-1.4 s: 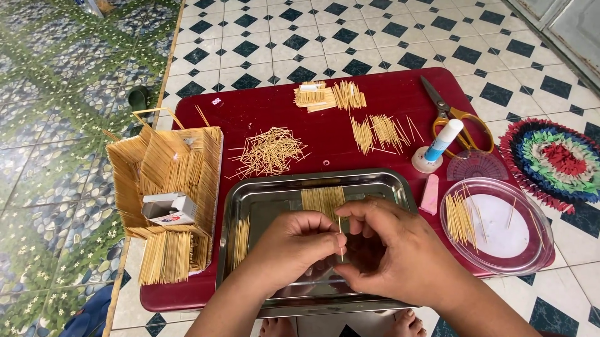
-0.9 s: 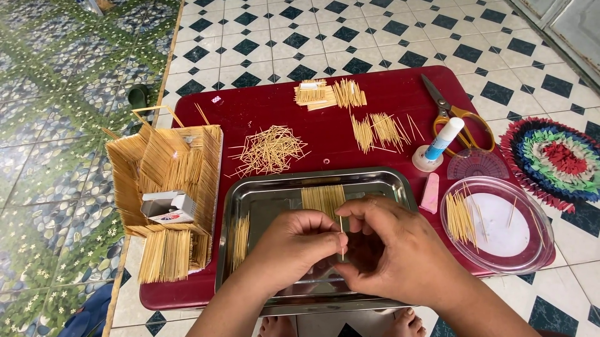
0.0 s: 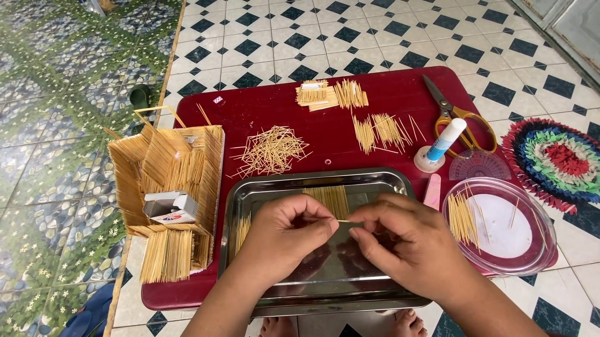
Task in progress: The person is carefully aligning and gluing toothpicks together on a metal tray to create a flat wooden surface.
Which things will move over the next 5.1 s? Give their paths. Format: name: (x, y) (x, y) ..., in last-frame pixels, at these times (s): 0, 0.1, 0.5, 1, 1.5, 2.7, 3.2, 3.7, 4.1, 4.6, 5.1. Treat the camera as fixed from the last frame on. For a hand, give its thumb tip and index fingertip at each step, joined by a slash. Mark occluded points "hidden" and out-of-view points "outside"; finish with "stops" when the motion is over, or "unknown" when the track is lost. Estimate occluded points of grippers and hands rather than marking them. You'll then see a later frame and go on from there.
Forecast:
single wooden toothpick: (341, 221) (332, 219) (340, 231) (343, 235) (352, 223) (346, 204) stops
left hand: (335, 224)/(334, 227) (338, 223)/(335, 230) (347, 239)/(339, 246) (347, 241)/(340, 249) (346, 234)/(346, 232) (341, 230)/(349, 198) (336, 236)/(350, 196) (335, 233)/(348, 196) stops
right hand: (353, 231)/(348, 219) (347, 237)/(345, 231) (344, 262)/(337, 201) (344, 268)/(340, 211) (363, 227)/(358, 226) (358, 210)/(366, 214) (357, 216)/(363, 215) (356, 218)/(360, 215) (355, 218)/(359, 214) (355, 217)/(361, 216) (355, 216)/(357, 211)

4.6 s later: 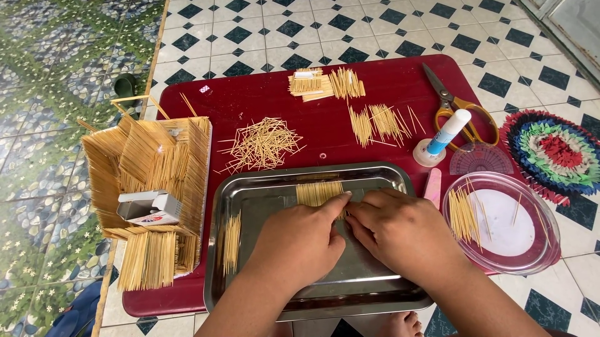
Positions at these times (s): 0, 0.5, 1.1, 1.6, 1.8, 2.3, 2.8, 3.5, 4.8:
left hand: (330, 233)/(345, 194) (328, 233)/(344, 195) (325, 233)/(343, 196) (324, 232)/(342, 201) (326, 232)/(342, 202) (327, 238)/(341, 214) (332, 244)/(340, 224) (339, 251)/(345, 209) (328, 247)/(345, 214)
right hand: (352, 215)/(359, 213) (352, 214)/(354, 208) (352, 216)/(352, 208) (362, 209)/(349, 189) (360, 203)/(343, 183) (364, 203)/(342, 189) (364, 199)/(346, 190) (365, 202)/(342, 189) (369, 202)/(342, 190)

